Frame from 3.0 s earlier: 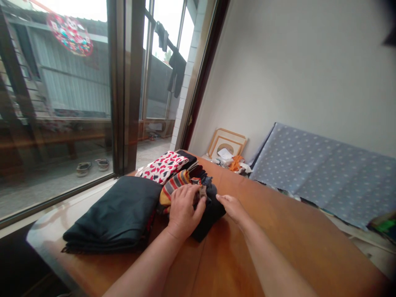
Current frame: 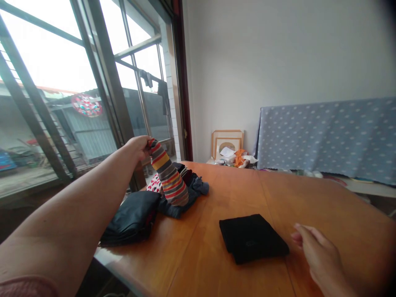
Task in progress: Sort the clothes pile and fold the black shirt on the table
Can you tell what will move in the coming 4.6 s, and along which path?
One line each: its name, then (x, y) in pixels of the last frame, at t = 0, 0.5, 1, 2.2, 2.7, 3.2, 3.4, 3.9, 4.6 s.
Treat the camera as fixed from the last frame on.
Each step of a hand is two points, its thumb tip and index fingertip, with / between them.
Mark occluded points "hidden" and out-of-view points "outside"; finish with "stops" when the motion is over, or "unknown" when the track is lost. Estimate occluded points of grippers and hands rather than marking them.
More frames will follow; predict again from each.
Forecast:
black shirt: (252, 238) (252, 238) (252, 238) (252, 238) (252, 238) (252, 238) (252, 238) (262, 229) (259, 249)
multicolored striped garment: (168, 175) (166, 164) (156, 170) (155, 192) (152, 195) (144, 196) stops
dark blue-gray garment: (184, 200) (184, 200) (184, 200) hidden (175, 181) stops
left hand: (156, 141)/(154, 139) (157, 127)/(157, 128) (150, 132)/(149, 135) unknown
right hand: (296, 225)/(295, 230) (295, 226)/(296, 231) (295, 226)/(297, 231) (296, 226)/(296, 230) (294, 226)/(296, 229) (297, 225)/(297, 230) (296, 223)/(296, 230) (300, 218)/(294, 226) (286, 231)/(282, 229)

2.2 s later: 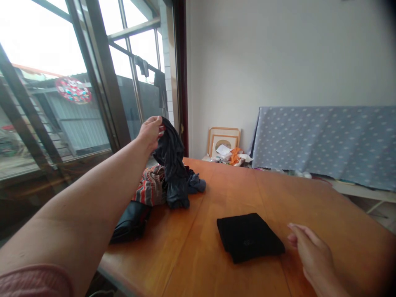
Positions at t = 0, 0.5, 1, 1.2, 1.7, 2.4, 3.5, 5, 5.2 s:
black shirt: (249, 236) (249, 236) (249, 236) (249, 236) (258, 228) (254, 247) (238, 217) (246, 238) (249, 239)
multicolored striped garment: (150, 187) (148, 191) (138, 193) stops
right hand: (291, 225)/(290, 228) (289, 225)/(290, 228) (293, 224)/(292, 229) (292, 223)/(291, 229) (296, 218)/(290, 225) (283, 230)/(279, 229) (284, 223)/(283, 225) unknown

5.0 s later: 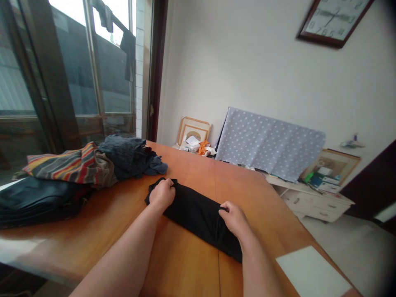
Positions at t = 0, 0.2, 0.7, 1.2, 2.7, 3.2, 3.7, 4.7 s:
black shirt: (195, 214) (196, 213) (198, 213) (195, 204) (192, 218) (192, 222) (197, 221) (183, 197)
left hand: (172, 188)/(173, 189) (165, 178)/(164, 177) (171, 177)/(169, 170) (170, 192)/(175, 183) unknown

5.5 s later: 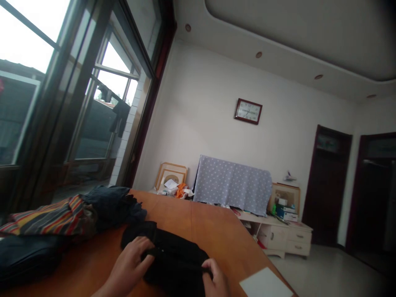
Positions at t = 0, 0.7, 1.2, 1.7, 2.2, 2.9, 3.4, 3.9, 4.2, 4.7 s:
black shirt: (173, 260) (173, 276) (175, 273) (179, 266) (186, 234) (183, 251) (176, 260) (174, 263) (177, 261) (173, 271)
left hand: (153, 252)/(153, 255) (142, 260)/(149, 254) (151, 267)/(163, 264) (137, 222)/(141, 217) (141, 184)/(141, 190) (145, 208)/(145, 208) (160, 216)/(159, 223) (173, 230)/(173, 237) (149, 222)/(149, 221) (135, 267)/(141, 263)
right hand: (207, 270)/(203, 269) (218, 290)/(215, 284) (213, 286)/(210, 287) unknown

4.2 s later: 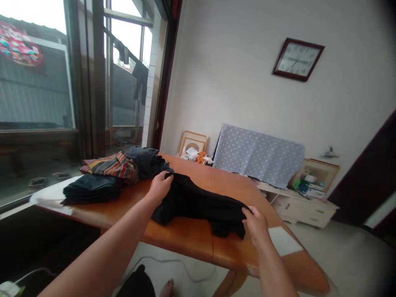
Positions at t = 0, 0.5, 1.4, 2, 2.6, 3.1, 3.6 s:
black shirt: (199, 206) (196, 212) (196, 212) (208, 175) (215, 175) (206, 206) (204, 210)
left hand: (175, 176)/(175, 175) (168, 204)/(171, 203) (156, 182)/(154, 180) (168, 128)/(169, 124) (175, 133)/(170, 115) (199, 153)/(205, 157) (207, 185)/(211, 175)
right hand: (243, 208)/(241, 210) (235, 230)/(232, 231) (218, 254)/(215, 237) (273, 164)/(272, 163) (290, 156)/(290, 155) (223, 172)/(219, 176) (212, 189)/(209, 175)

